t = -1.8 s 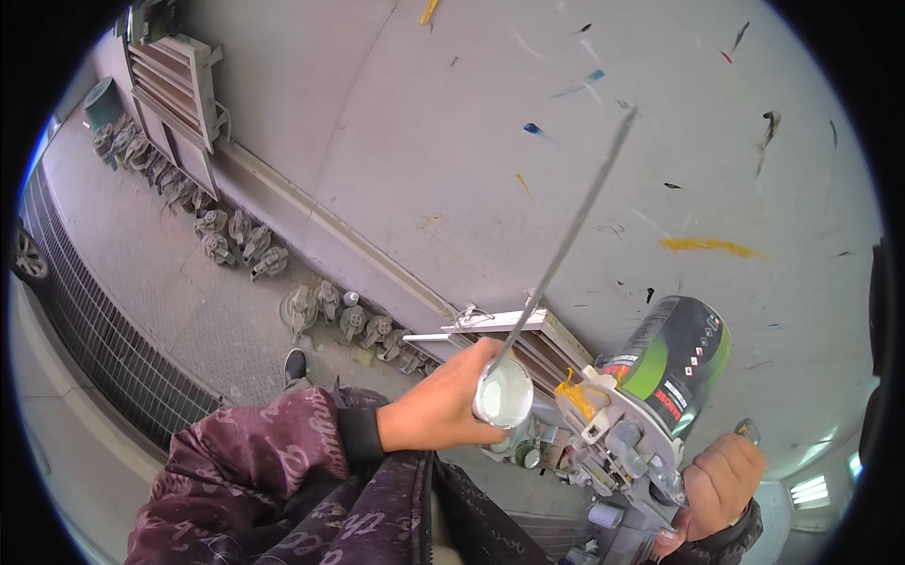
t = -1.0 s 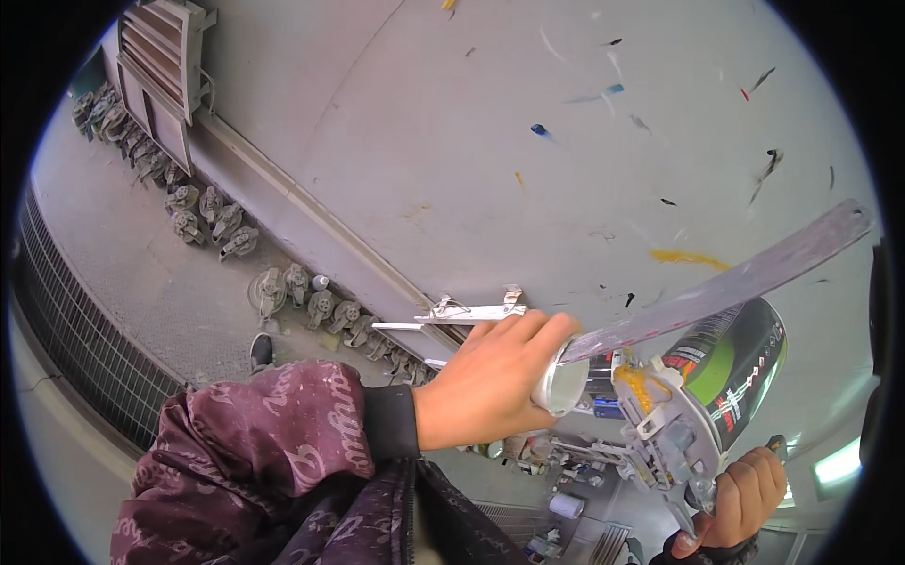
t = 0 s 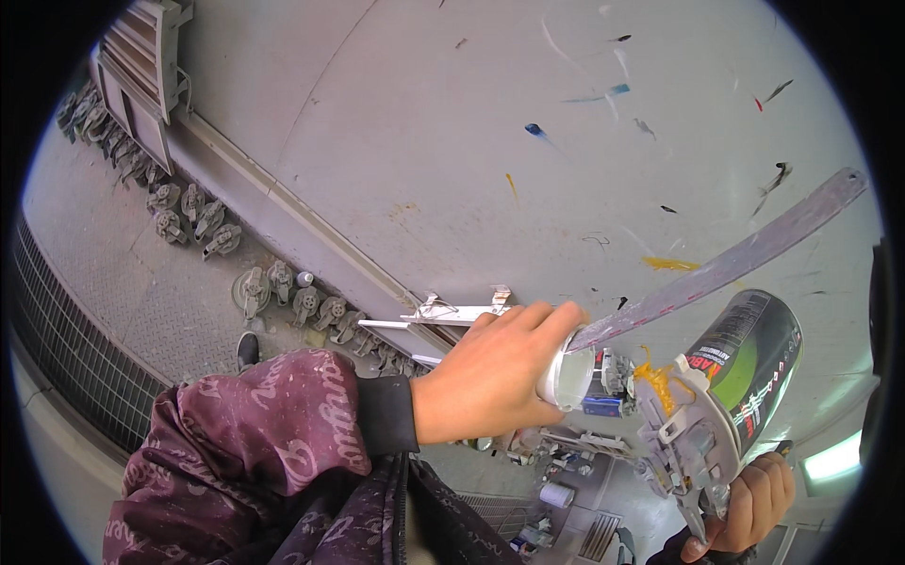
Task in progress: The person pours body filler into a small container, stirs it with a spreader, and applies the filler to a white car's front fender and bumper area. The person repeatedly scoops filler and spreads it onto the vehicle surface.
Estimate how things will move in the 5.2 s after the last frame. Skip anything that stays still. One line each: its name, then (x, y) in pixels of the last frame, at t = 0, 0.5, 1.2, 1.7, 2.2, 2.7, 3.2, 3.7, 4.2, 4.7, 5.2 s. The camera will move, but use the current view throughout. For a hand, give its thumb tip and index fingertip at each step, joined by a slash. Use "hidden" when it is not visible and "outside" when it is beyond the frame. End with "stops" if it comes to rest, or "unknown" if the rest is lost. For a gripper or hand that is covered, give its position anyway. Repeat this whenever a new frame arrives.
small white paint cup: (568, 373) (560, 365) (578, 375) (561, 365) (562, 364) (560, 349) (564, 338) (565, 345) (559, 354) (549, 358) (537, 366)
long metal stirring stick: (718, 270) (706, 251) (729, 273) (705, 266) (706, 258) (708, 235) (706, 219) (708, 222) (703, 230) (692, 232) (676, 241)
black and green paint can with yellow-stained pouring lid: (727, 386) (716, 385) (718, 411) (717, 405) (726, 410) (706, 381) (705, 372) (718, 374) (713, 388) (720, 394) (728, 401)
left hand: (559, 403)/(580, 325) (545, 396)/(569, 320) (565, 408)/(592, 330) (551, 397)/(581, 324) (550, 397)/(578, 328) (549, 381)/(576, 308) (553, 373)/(579, 293) (552, 379)/(576, 299) (550, 386)/(572, 311) (542, 389)/(564, 314) (530, 401)/(548, 329)
right hand: (693, 525)/(740, 478) (683, 518)/(728, 477) (645, 561)/(721, 506) (624, 541)/(707, 493) (627, 528)/(703, 493) (634, 502)/(694, 468) (619, 515)/(699, 463) (658, 497)/(709, 469) (616, 540)/(702, 484) (620, 538)/(705, 487) (641, 533)/(713, 498)

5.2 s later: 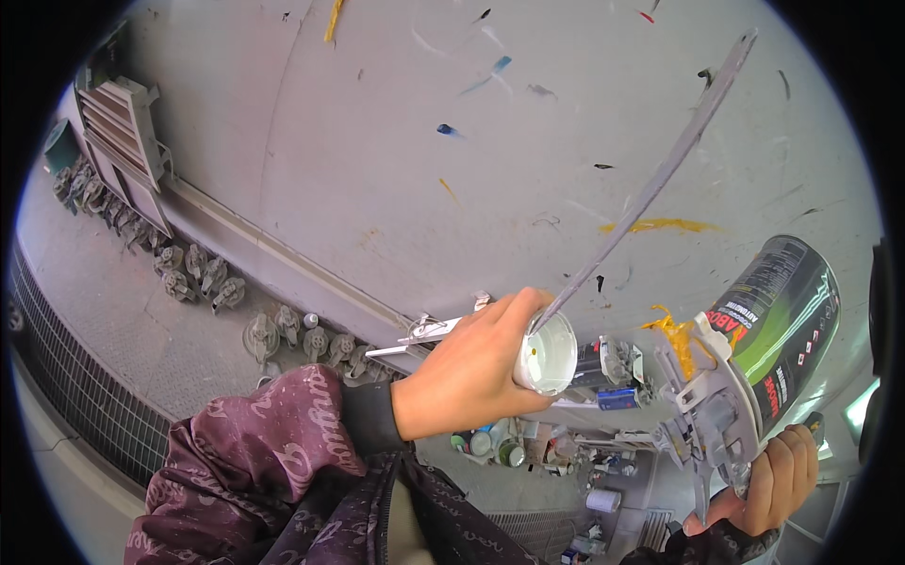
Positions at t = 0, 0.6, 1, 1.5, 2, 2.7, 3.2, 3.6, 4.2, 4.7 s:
small white paint cup: (546, 352) (555, 360) (549, 352) (503, 297) (383, 298) (344, 337) (343, 346) (346, 350) (352, 365) (377, 384)
long metal stirring stick: (655, 185) (662, 188) (650, 187) (497, 129) (321, 161) (279, 230) (286, 244) (298, 244) (307, 251) (316, 259)
black and green paint can with yellow-stained pouring lid: (758, 336) (769, 348) (746, 346) (596, 328) (538, 307) (583, 272) (598, 263) (576, 266) (546, 330) (522, 326)
left hand: (547, 390)/(549, 309) (556, 400)/(555, 319) (549, 393)/(550, 308) (518, 336)/(507, 257) (409, 329)/(379, 268) (367, 362)/(341, 316) (363, 371)/(341, 329) (364, 376)/(344, 333) (371, 392)/(352, 347) (399, 423)/(374, 357)
right hand: (699, 507)/(769, 447) (700, 528)/(774, 460) (676, 519)/(754, 453) (631, 387)/(625, 382) (596, 361)/(564, 341) (629, 319)/(606, 324) (589, 291)/(586, 309) (574, 295)/(573, 315) (604, 356)/(580, 363) (580, 343)/(561, 348)

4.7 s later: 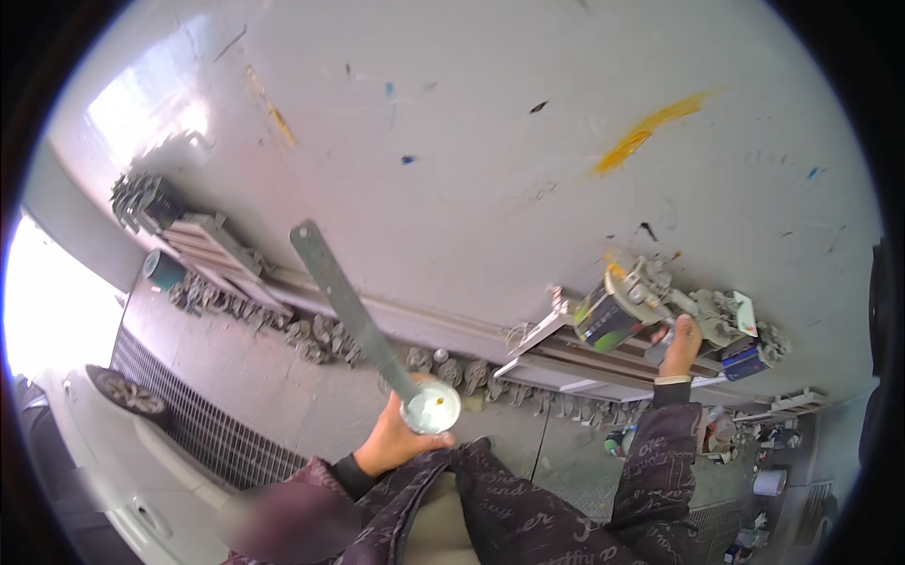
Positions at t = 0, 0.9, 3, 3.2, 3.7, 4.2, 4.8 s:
small white paint cup: (431, 407) (480, 405) (480, 448) (544, 486) (632, 528) (679, 548) outside
long metal stirring stick: (349, 309) (464, 324) (588, 520) outside outside outside outside
left hand: (454, 443)/(429, 382) (490, 440)/(487, 365) (478, 482)/(497, 414) (533, 518)/(564, 457) (612, 556)/(653, 513) (662, 564)/(693, 546) outside
right hand: (685, 315)/(668, 325) (457, 384)/(454, 349) (528, 510)/(535, 482) (582, 539)/(593, 519) outside/(681, 558) outside outside

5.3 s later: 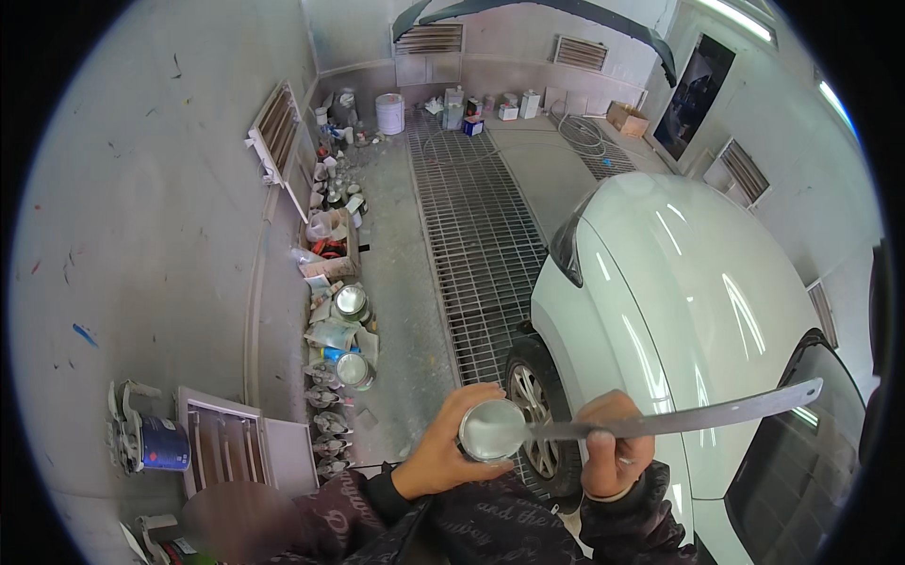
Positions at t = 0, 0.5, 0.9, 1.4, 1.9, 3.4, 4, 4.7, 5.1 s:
small white paint cup: (492, 429) (536, 404) (558, 403) (560, 398) (562, 404) (567, 420) (579, 459) (654, 522) (680, 521)
long metal stirring stick: (672, 421) (692, 414) (709, 435) (699, 437) (679, 464) (702, 460) (679, 534) (720, 564) (726, 555)
left hand: (506, 468)/(499, 394) (546, 444)/(550, 372) (554, 440)/(580, 375) (555, 429)/(586, 369) (553, 438)/(592, 381) (551, 454)/(591, 397) (561, 491)/(606, 440) (642, 547)/(676, 508) (667, 544)/(693, 511)
right hand: (562, 433)/(565, 427) (607, 412)/(606, 408) (616, 412)/(622, 407) (624, 410)/(624, 411) (621, 433)/(621, 435) (630, 428)/(628, 424) (644, 501)/(636, 502) (704, 557)/(705, 552) (722, 548)/(720, 544)

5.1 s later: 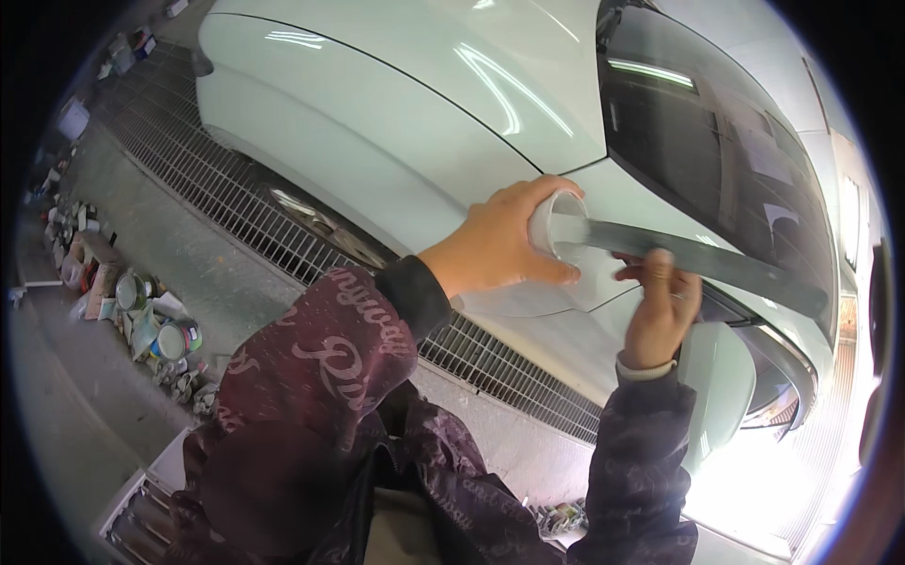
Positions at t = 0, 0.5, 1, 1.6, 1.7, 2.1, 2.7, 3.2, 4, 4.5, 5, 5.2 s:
small white paint cup: (559, 229) (542, 212) (523, 234) (327, 232) (306, 221) (265, 188) (262, 194) (262, 188) (249, 190) (246, 194) (182, 313) (177, 348)
long metal stirring stick: (693, 257) (660, 239) (685, 277) (434, 203) (382, 209) (366, 174) (364, 185) (323, 212) (332, 168) (321, 168) (143, 342) (179, 371)
left hand: (565, 279)/(571, 202) (565, 260)/(553, 189) (539, 281)/(539, 206) (343, 267)/(336, 197) (319, 251)/(311, 189) (277, 215)/(273, 160) (272, 217)/(273, 166) (272, 216)/(271, 161) (257, 214)/(258, 167) (253, 222)/(255, 170) (169, 351)/(203, 290) (176, 395)/(195, 323)
right hand: (678, 248)/(668, 241) (705, 269)/(690, 252) (687, 280)/(678, 263) (404, 207)/(407, 205) (351, 203)/(356, 208) (388, 181)/(386, 182) (384, 197)/(382, 199) (306, 204)/(312, 199) (348, 176)/(349, 168) (332, 177)/(336, 169) (157, 320)/(145, 299) (163, 360)/(168, 352)

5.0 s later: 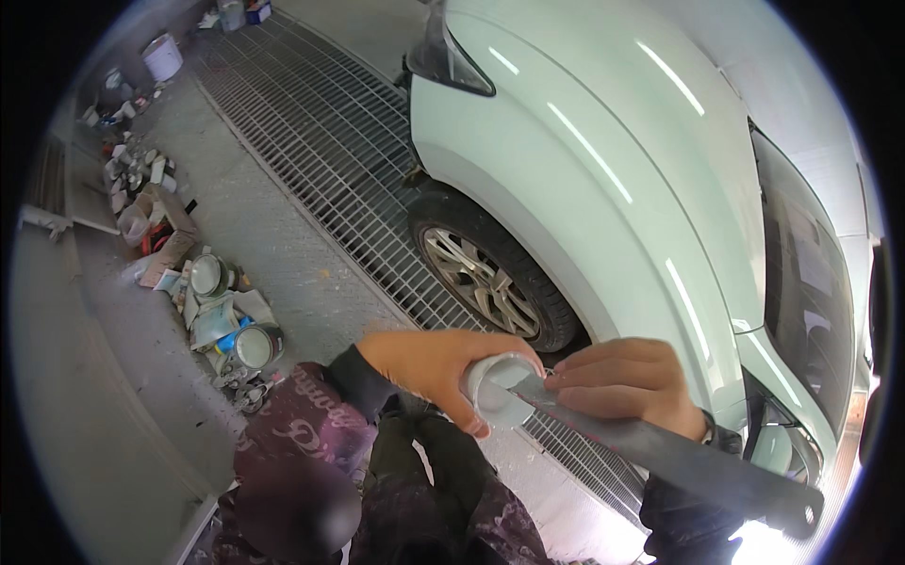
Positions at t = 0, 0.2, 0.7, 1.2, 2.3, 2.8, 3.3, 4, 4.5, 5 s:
small white paint cup: (503, 391) (518, 435) (643, 539) outside (571, 563) (557, 558) (560, 550) (559, 541) (568, 533) (570, 543)
long metal stirring stick: (665, 452) (667, 467) outside (674, 556) (609, 561) (596, 556) (594, 555) (589, 552) (599, 543) (608, 543)
small dark-labelled paint can with white-handled lid: hidden hidden hidden hidden (469, 544) (481, 546) outside (463, 545) (457, 549) hidden
blue paint can with grey pouring lid: hidden hidden hidden hidden (479, 556) (479, 556) (479, 556) (479, 556) (479, 556) outside
left hand: (480, 432)/(537, 371) (508, 484)/(556, 412) outside/(666, 520) outside outside/(571, 563) (551, 560)/(558, 557) (554, 552)/(561, 550) (553, 543)/(560, 538) (561, 537)/(571, 529) (563, 546)/(571, 542)
right hand: (563, 416)/(575, 397) (580, 460)/(585, 451) outside/(685, 560) outside (467, 547)/(464, 537) outside/(462, 560) outside/(465, 564) (457, 548)/(460, 543) (480, 550)/(472, 533) outside

